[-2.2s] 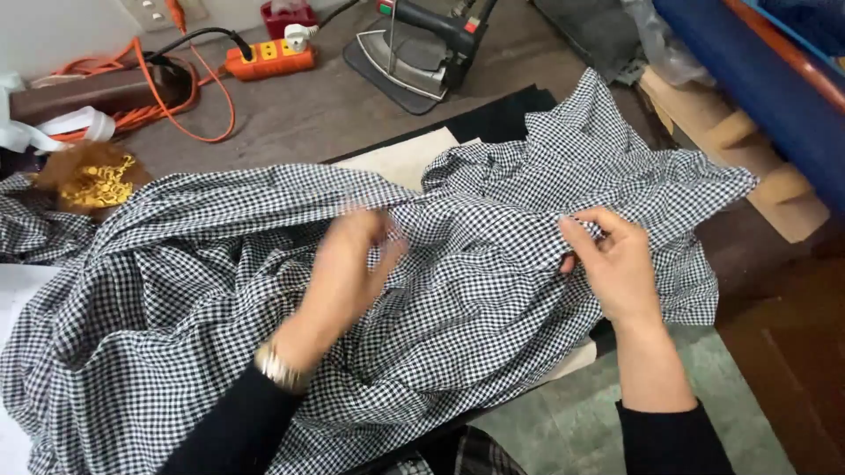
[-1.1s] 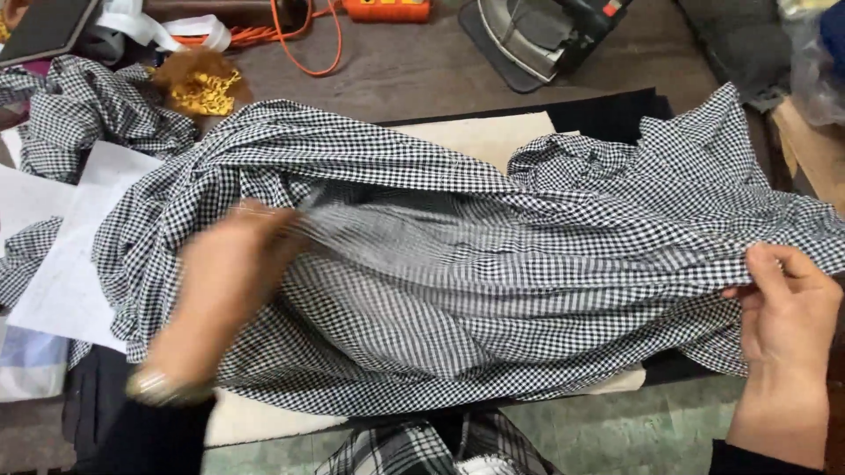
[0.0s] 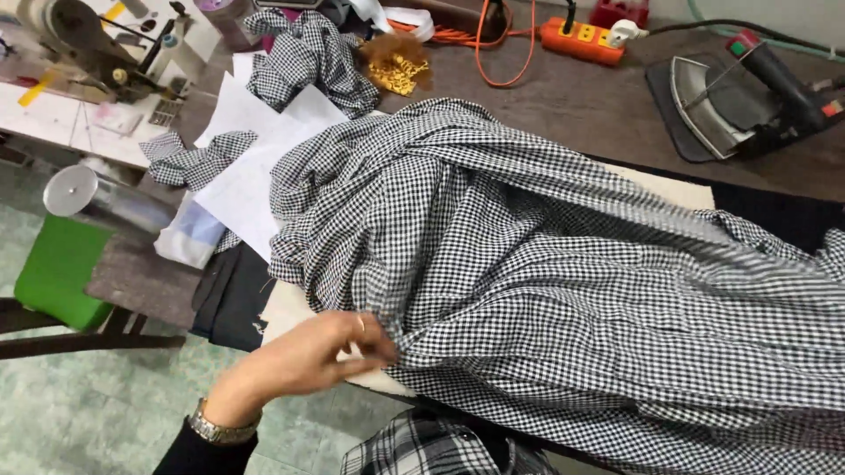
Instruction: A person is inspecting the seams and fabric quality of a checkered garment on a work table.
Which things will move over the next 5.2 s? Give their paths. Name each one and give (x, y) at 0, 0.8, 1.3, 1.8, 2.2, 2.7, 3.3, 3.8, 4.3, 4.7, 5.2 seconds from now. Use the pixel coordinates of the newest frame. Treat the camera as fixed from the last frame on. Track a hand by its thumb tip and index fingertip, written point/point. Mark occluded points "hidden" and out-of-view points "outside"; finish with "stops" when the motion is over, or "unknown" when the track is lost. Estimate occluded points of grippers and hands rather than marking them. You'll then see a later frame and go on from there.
black-and-white checkered garment: (541, 270) (581, 209) (561, 188) (558, 232) (579, 223) (503, 155) (490, 274) (488, 257) (491, 256) (554, 248) (539, 243)
left hand: (381, 362)/(393, 354) (264, 52)/(295, 52) (287, 245)/(309, 248) (361, 248)/(361, 241) (407, 243)/(401, 252) unknown

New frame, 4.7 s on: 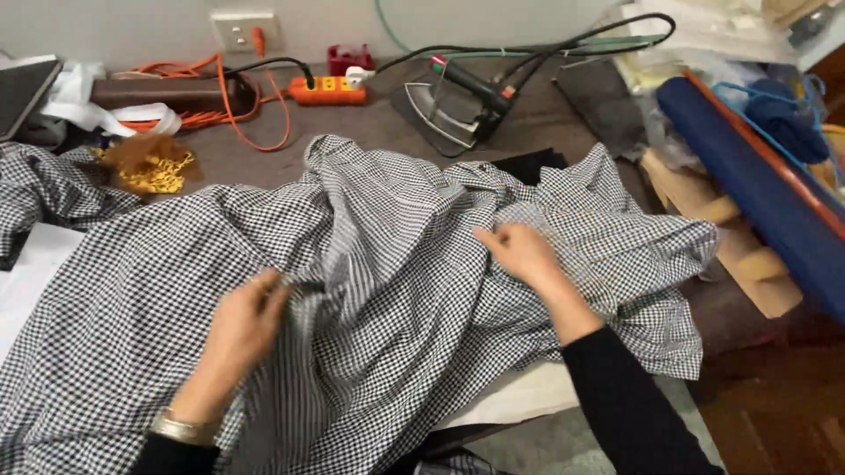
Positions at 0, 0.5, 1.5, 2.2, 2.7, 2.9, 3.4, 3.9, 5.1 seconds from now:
black-and-white checkered garment: (357, 290) (341, 292) (277, 295) (309, 316) (319, 308) (329, 295) (358, 296) (360, 298) (384, 289)
right hand: (483, 231)/(495, 254) (547, 233)/(548, 243) (557, 123)/(558, 103) (511, 251)/(512, 256) (476, 252)/(489, 263) (506, 228)/(509, 242) (516, 288)/(520, 272) (581, 310)/(577, 310) (549, 210)/(545, 212)

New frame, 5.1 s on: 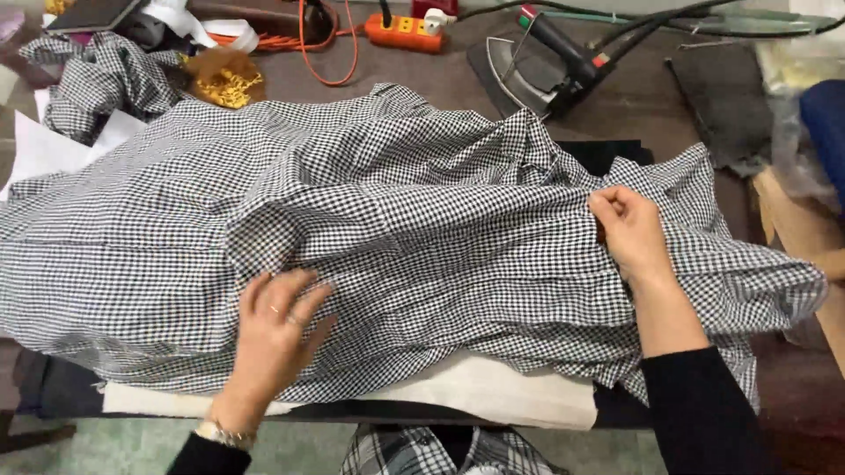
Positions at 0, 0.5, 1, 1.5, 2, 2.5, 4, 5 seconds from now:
black-and-white checkered garment: (389, 244) (427, 242) (442, 244) (447, 252) (434, 252) (423, 263) (401, 259) (402, 252)
left hand: (333, 316)/(326, 282) (350, 335)/(325, 283) (251, 330)/(272, 298) (439, 359)/(454, 309) (351, 268)/(348, 264) (222, 228)/(217, 219) (452, 321)/(448, 280) (458, 356)/(465, 352)
right hand: (593, 202)/(587, 204) (618, 198)/(605, 209) (621, 266)/(603, 246) (616, 287)/(604, 246) (576, 254)/(546, 231) (671, 160)/(671, 187) (612, 240)/(602, 249) (598, 249)/(594, 255)

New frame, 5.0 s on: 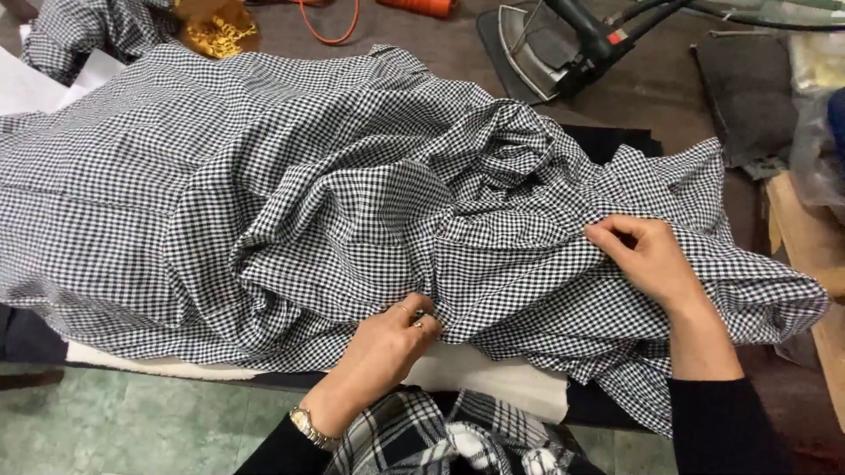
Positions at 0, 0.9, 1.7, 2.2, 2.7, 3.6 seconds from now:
black-and-white checkered garment: (376, 218) (406, 215) (450, 216) (499, 210) (501, 146) (361, 207)
left hand: (426, 333)/(433, 329) (399, 350)/(398, 342) (200, 256)/(193, 244) unknown
right hand: (588, 233)/(582, 239) (581, 283)/(570, 282) (664, 236)/(666, 201) outside outside (481, 220)/(485, 179)

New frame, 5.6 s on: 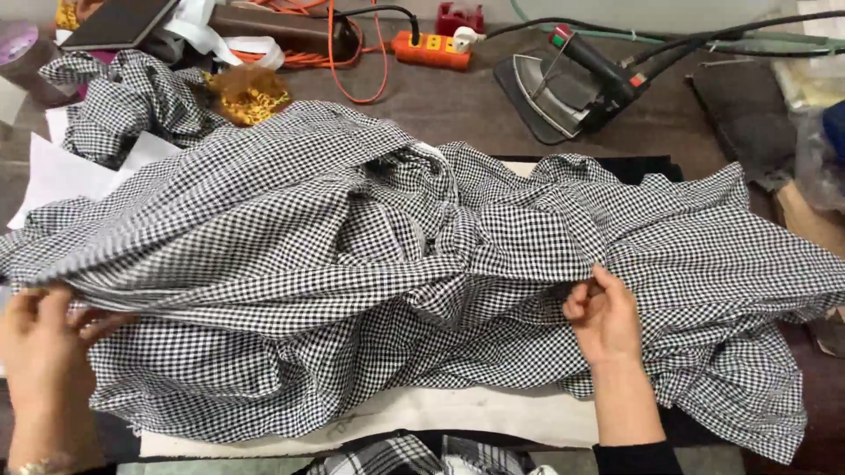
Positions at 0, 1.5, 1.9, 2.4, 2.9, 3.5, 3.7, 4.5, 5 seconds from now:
black-and-white checkered garment: (409, 270) (348, 226) (399, 268) (400, 267) (399, 266) (402, 266) (403, 265) (406, 257) (396, 254)
left hand: (67, 288)/(65, 281) (615, 285)/(597, 171) (327, 334)/(338, 256) (290, 132)/(292, 145) (364, 186)/(375, 157) (391, 234)/(393, 187) (388, 259)/(383, 216) (440, 249)/(426, 225) (453, 288)/(447, 261)
right hand: (594, 267)/(597, 287) (547, 290)/(524, 303) (488, 319)/(479, 335) (553, 270)/(526, 263) (551, 236)/(544, 246) (514, 317)/(507, 339) (512, 320)/(507, 307) (639, 300)/(603, 255) (671, 274)/(650, 265)

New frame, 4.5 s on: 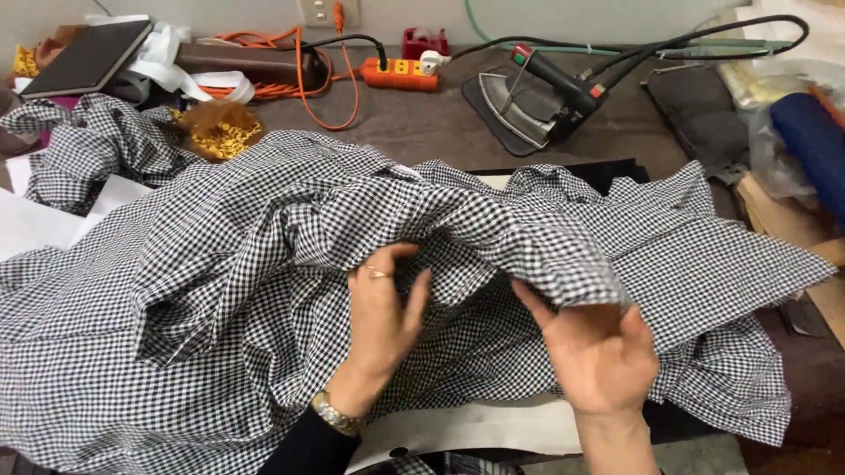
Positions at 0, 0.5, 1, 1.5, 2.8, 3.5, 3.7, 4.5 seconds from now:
black-and-white checkered garment: (396, 284) (385, 280) (384, 281) (383, 283) (409, 282) (401, 264) stops
left hand: (429, 271)/(413, 248) (445, 307)/(436, 281) (395, 384)/(398, 367) (394, 380)/(401, 368) (377, 328)/(388, 294) (484, 287)/(502, 269) (495, 295)/(508, 280) (502, 292)/(502, 276)
right hand: (628, 309)/(589, 265) (655, 279)/(635, 273) (619, 262)/(589, 238) (567, 311)/(556, 309) (582, 222)/(572, 220) (588, 249)/(577, 247) (581, 253)/(571, 248) (572, 265)/(557, 257)

